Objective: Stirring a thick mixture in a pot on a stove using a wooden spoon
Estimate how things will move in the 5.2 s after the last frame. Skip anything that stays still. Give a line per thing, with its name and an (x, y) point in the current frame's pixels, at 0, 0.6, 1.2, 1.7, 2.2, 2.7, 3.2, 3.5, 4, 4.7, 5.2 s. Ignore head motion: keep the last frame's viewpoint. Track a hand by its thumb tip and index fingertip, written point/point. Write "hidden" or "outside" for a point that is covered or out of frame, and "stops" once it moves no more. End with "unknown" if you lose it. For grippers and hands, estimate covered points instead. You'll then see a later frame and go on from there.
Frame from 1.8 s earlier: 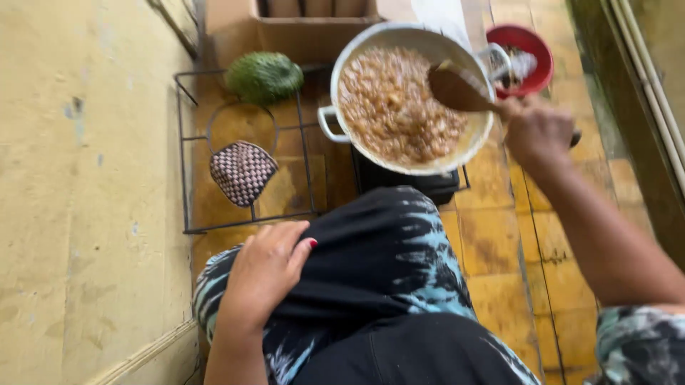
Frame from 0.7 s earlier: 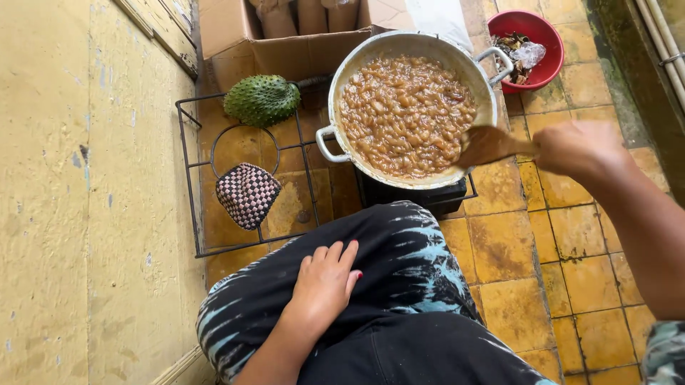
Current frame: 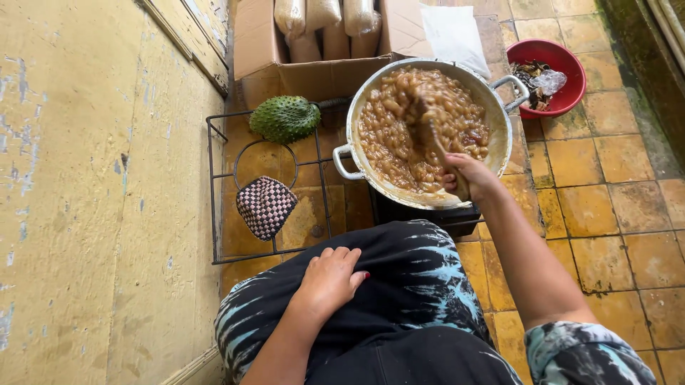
wooden spoon: (437, 144) (471, 156) (476, 191) (417, 152) (453, 151) (541, 152) (483, 140) (514, 115) (505, 118) (469, 144) (462, 149)
left hand: (364, 276)/(357, 253) (365, 273)/(355, 251) (361, 283)/(347, 266) (357, 278)/(347, 256) (362, 276)/(351, 252) (356, 284)/(345, 259) (355, 274)/(345, 251) (355, 274)/(345, 249) (354, 274)/(342, 252) (350, 274)/(337, 255) (344, 277)/(331, 258)
right hand: (445, 159)/(446, 157) (480, 179)/(480, 173) (513, 202)/(500, 199) (425, 166)/(430, 160) (462, 175)/(466, 166) (576, 157)/(567, 163) (511, 146)/(498, 139) (539, 136)/(534, 125) (530, 119)/(514, 115) (501, 148)/(481, 142) (474, 177)/(471, 168)

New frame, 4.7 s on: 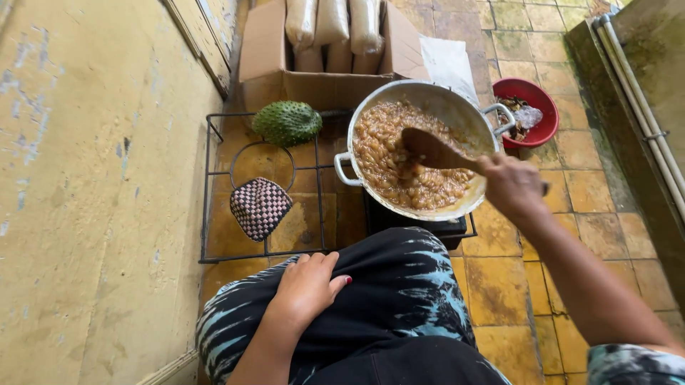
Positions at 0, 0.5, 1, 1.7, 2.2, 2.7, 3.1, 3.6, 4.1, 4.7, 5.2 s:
wooden spoon: (467, 163) (459, 168) (505, 162) (422, 180) (476, 162) (498, 166) (481, 209) (394, 166) (456, 166) (514, 185) (487, 127)
right hand: (496, 168)/(478, 162) (468, 194)/(465, 186) (526, 179)/(522, 174) (424, 198)/(424, 196) (486, 175)/(483, 173) (530, 182)/(524, 174) (530, 217)/(512, 210) (401, 190)/(400, 187) (474, 192)/(467, 184) (540, 202)/(524, 192) (513, 141)/(502, 127)

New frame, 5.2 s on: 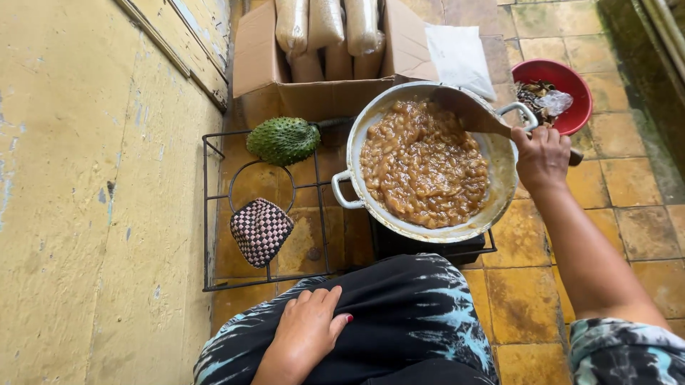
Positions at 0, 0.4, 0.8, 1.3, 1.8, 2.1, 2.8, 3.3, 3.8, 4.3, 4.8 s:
wooden spoon: (503, 128) (457, 107) (471, 123) (535, 202) (514, 222) stops
left hand: (348, 317)/(340, 289) (351, 316)/(341, 287) (354, 306)/(342, 289) (363, 297)/(354, 297) (404, 315)/(373, 323) (418, 317)/(401, 312) (383, 324)/(373, 317) (376, 321)/(364, 317) stops
right hand: (533, 147)/(519, 131) (489, 111)/(474, 102) (519, 122)/(488, 110) (565, 235)/(561, 225) (474, 242)/(476, 213) (395, 289)/(392, 260) (343, 292)/(336, 271) (338, 291)/(330, 269) (347, 294)/(343, 246) (350, 288)/(350, 245) (467, 245)/(466, 215)

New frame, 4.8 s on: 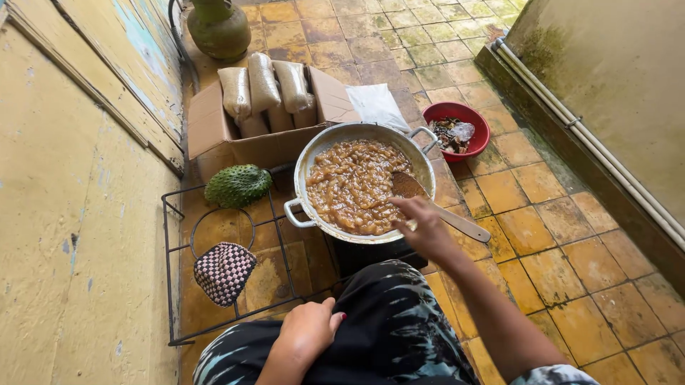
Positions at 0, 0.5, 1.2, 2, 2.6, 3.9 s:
wooden spoon: (437, 211) (430, 202) (428, 194) (446, 185) (375, 195) (407, 189)
left hand: (342, 315)/(328, 314) (331, 319)/(318, 306) (319, 334)/(308, 322) (307, 346)/(295, 321) (300, 338)/(289, 317) (292, 339)/(282, 318)
right hand: (395, 225)/(388, 201) (445, 225)/(452, 213) (430, 207)/(445, 202) (457, 191)/(470, 194) (385, 200)/(378, 202) (412, 201)/(422, 198)

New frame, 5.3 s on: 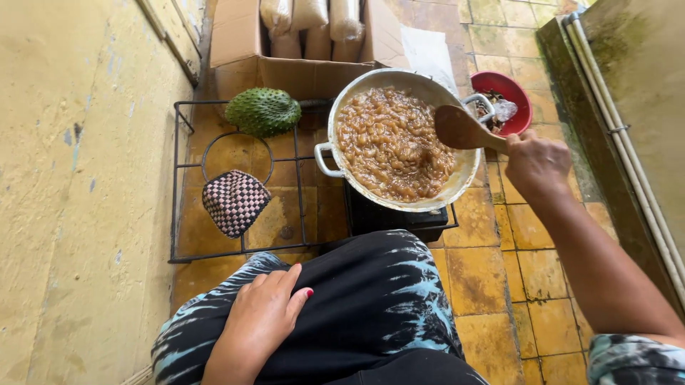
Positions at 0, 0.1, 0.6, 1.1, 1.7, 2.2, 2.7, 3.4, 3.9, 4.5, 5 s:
wooden spoon: (492, 140) (510, 154) (416, 170) (454, 152) (466, 151) (499, 175) (383, 181) (486, 180) (400, 188) (396, 118) (446, 168)
right hand: (519, 148)/(513, 151) (532, 159)/(537, 174) (418, 184)/(421, 193) (466, 162)/(456, 176) (488, 158)/(488, 157) (539, 173)/(544, 178) (396, 197)/(402, 207) (524, 185)/(525, 188) (426, 209)/(421, 215) (394, 124)/(387, 121) (478, 182)/(478, 195)

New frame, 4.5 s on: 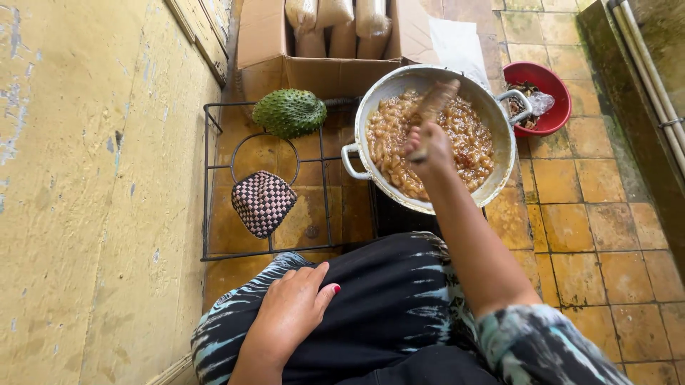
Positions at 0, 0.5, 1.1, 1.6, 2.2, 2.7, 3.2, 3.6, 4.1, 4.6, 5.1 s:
wooden spoon: (427, 120) (481, 173) (534, 175) (494, 113) (527, 130) (492, 103) (503, 120) (500, 147) (551, 162) (462, 158) (532, 190)
left hand: (336, 288)/(326, 267) (347, 295)/(337, 275) (334, 304)/(322, 278) (335, 289)/(322, 270) (344, 285)/(332, 264) (343, 282)/(330, 266) (342, 280)/(330, 263) (342, 284)/(331, 267) (290, 306)/(278, 275) (255, 328)/(247, 311) (242, 330)/(243, 323)
right hand: (425, 126)/(417, 123) (516, 188)/(515, 202) (550, 191)/(551, 201) (513, 125)/(508, 109) (555, 150)/(549, 131) (522, 117)/(508, 105) (527, 121)/(519, 114) (511, 162)/(516, 169) (571, 175)/(572, 179) (477, 166)/(478, 157) (551, 209)/(556, 218)

